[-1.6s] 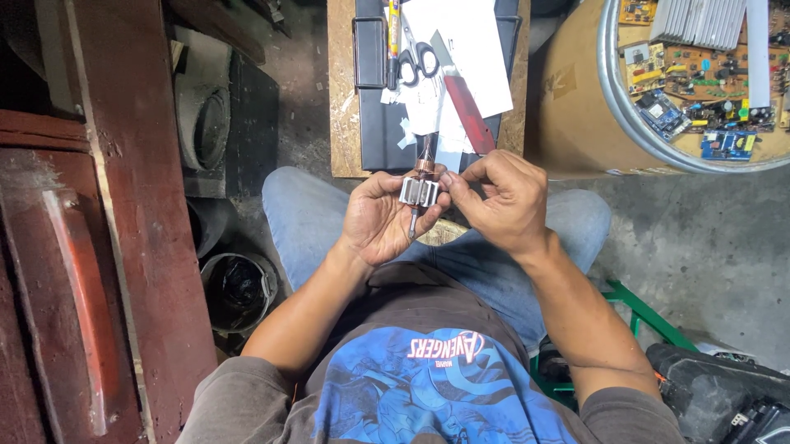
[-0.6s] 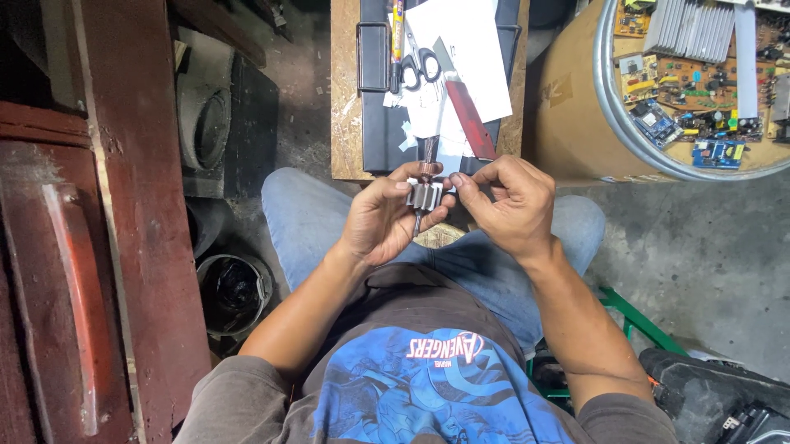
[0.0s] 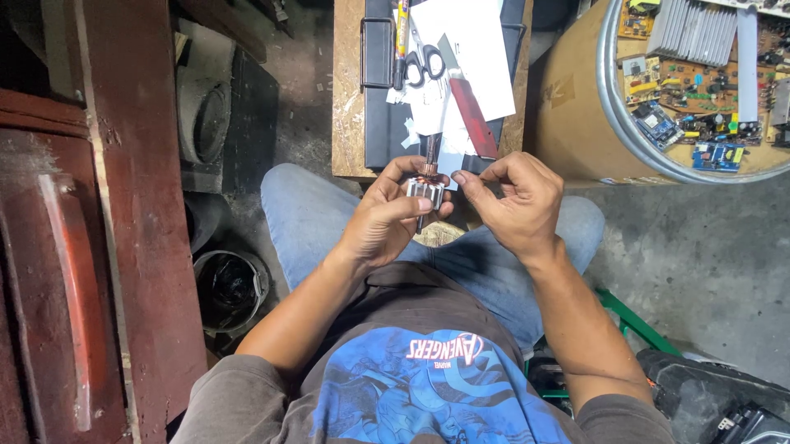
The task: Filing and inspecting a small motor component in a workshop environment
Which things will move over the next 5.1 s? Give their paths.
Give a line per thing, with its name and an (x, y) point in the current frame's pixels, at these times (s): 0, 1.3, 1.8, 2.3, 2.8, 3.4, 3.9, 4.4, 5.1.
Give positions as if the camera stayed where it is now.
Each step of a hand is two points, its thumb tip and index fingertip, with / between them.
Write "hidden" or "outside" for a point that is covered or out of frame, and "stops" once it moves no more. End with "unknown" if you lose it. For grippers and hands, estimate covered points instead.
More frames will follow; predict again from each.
small motor armature with copper wire windings: (426, 194) (428, 199) (429, 214) (424, 221) (423, 224) (424, 227) stops
left hand: (430, 205)/(425, 166) (422, 197)/(433, 173) (414, 206)/(432, 188) (415, 222)/(423, 194) (419, 230)/(420, 197) (421, 234)/(421, 198) (428, 237)/(429, 200) (436, 242)/(428, 201) (430, 238)/(433, 200)
right hand: (461, 171)/(484, 183) (460, 177)/(484, 191) (461, 192)/(483, 204) (460, 201)/(483, 216) (462, 203)/(485, 215) (474, 200)/(489, 208) (459, 208)/(470, 207) (461, 211)/(484, 220) (462, 212)/(487, 224)

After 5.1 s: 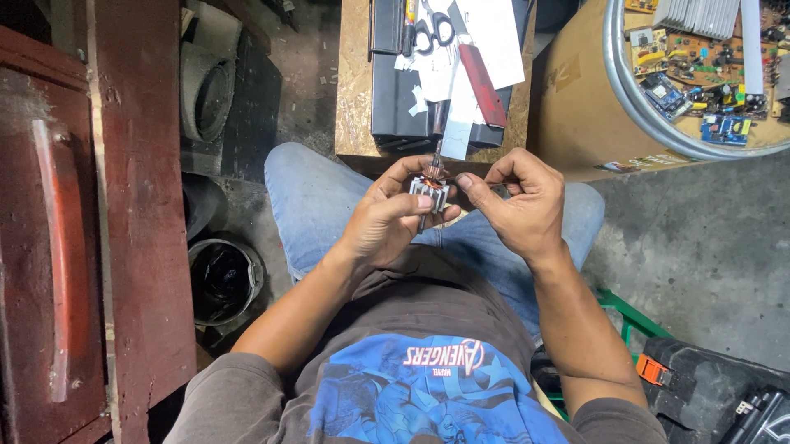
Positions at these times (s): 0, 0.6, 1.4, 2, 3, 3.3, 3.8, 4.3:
left hand: (431, 202)/(434, 165) (412, 187)/(439, 166) (408, 180)/(428, 171) stops
right hand: (465, 176)/(490, 189) (461, 171)/(487, 186) (461, 167)/(485, 183) (459, 166)/(483, 180) (459, 158)/(481, 174) (458, 154)/(482, 167) (457, 151)/(480, 164) (456, 161)/(479, 172)

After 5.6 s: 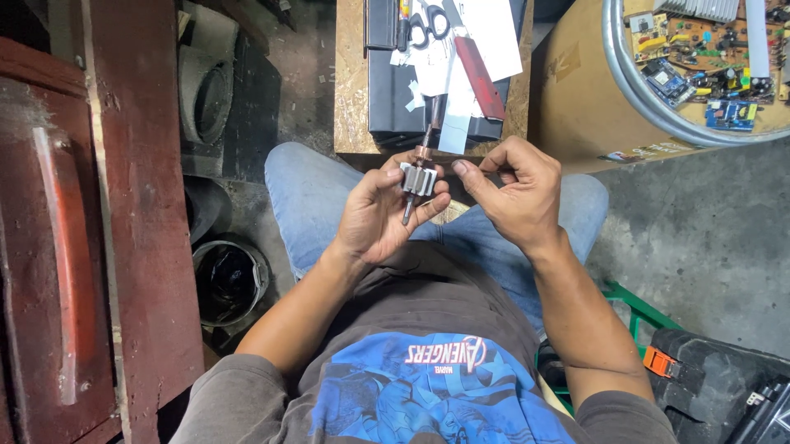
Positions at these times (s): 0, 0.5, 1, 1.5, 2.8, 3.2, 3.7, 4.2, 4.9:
left hand: (397, 176)/(422, 156) (421, 189)/(422, 154) (427, 189)/(419, 153) (430, 192)/(413, 151) (440, 200)/(428, 160) (432, 191)/(434, 166) (406, 169)/(429, 164) (407, 167)/(433, 164) (413, 168)/(438, 165)
right hand: (459, 161)/(483, 176) (463, 155)/(473, 161) (466, 151)/(489, 164) (466, 149)/(491, 163) (467, 136)/(490, 152) (465, 135)/(488, 151) (472, 144)/(491, 155) (470, 144)/(460, 133) (446, 157)/(449, 150)

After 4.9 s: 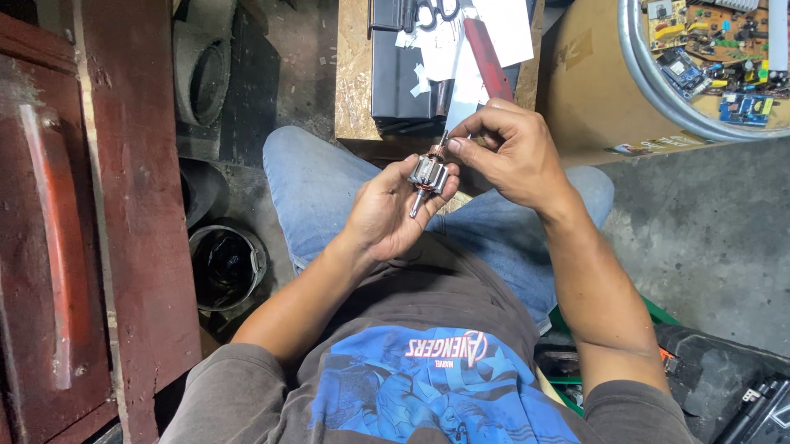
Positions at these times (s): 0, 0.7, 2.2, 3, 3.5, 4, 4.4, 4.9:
small motor armature with copper wire windings: (430, 175) (430, 175) (424, 175) (427, 163) (440, 133) (441, 124) (444, 125) (440, 120)
left hand: (416, 156)/(442, 154) (416, 157)/(446, 158) (407, 158)/(432, 149) (410, 142)/(437, 131) (423, 115)/(445, 102) (423, 106)/(442, 97) (427, 107)/(443, 102) (420, 102)/(436, 99)
right hand: (451, 145)/(454, 138) (452, 141)/(453, 133) (464, 145)/(442, 126) (476, 127)/(479, 115) (485, 93)/(493, 86) (487, 76)/(496, 75) (484, 60)/(491, 62) (482, 68)/(492, 74)

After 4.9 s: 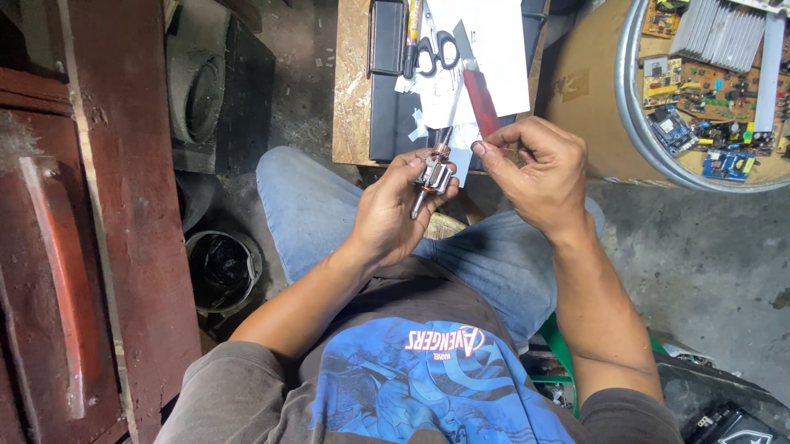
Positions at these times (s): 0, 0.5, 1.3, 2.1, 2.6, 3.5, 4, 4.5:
left hand: (418, 162)/(433, 153) (420, 165)/(430, 154) (423, 168)/(444, 162) (426, 168)/(444, 159) (436, 174)/(440, 157) (433, 177)/(424, 135) (436, 179)/(429, 138) (439, 182)/(436, 144)
right hand: (479, 142)/(488, 147) (479, 142)/(488, 149) (479, 123)/(482, 130) (473, 118)/(478, 125) (467, 123)/(470, 129) (465, 188)/(464, 165) (471, 170)/(451, 161) (478, 174)/(453, 169)

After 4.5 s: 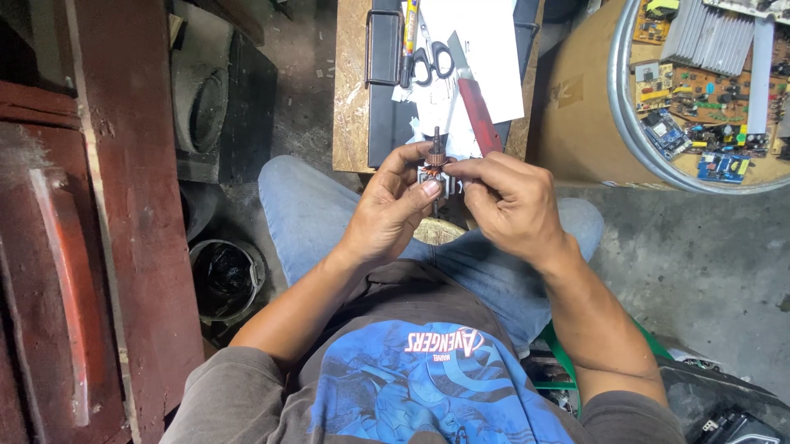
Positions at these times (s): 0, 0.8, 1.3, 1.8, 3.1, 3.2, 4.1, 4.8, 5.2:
small motor armature with copper wire windings: (436, 179) (437, 186) (434, 180) (443, 174) (450, 184) (449, 184) (434, 194) (433, 194) (421, 189)
left hand: (434, 185)/(431, 148) (423, 179)/(441, 156) (417, 172)/(441, 144) (428, 163)/(452, 136) (452, 189)/(461, 148) (450, 192)/(458, 151) (455, 216)/(454, 172) (446, 200)/(448, 188) (432, 190)/(437, 180)
right hand: (472, 177)/(447, 172) (477, 172)/(454, 171) (489, 169)/(495, 132) (467, 174)/(473, 136) (480, 153)/(480, 148) (479, 152)/(479, 147) (475, 167)/(477, 161) (471, 170)/(472, 164) (469, 168)/(468, 159)

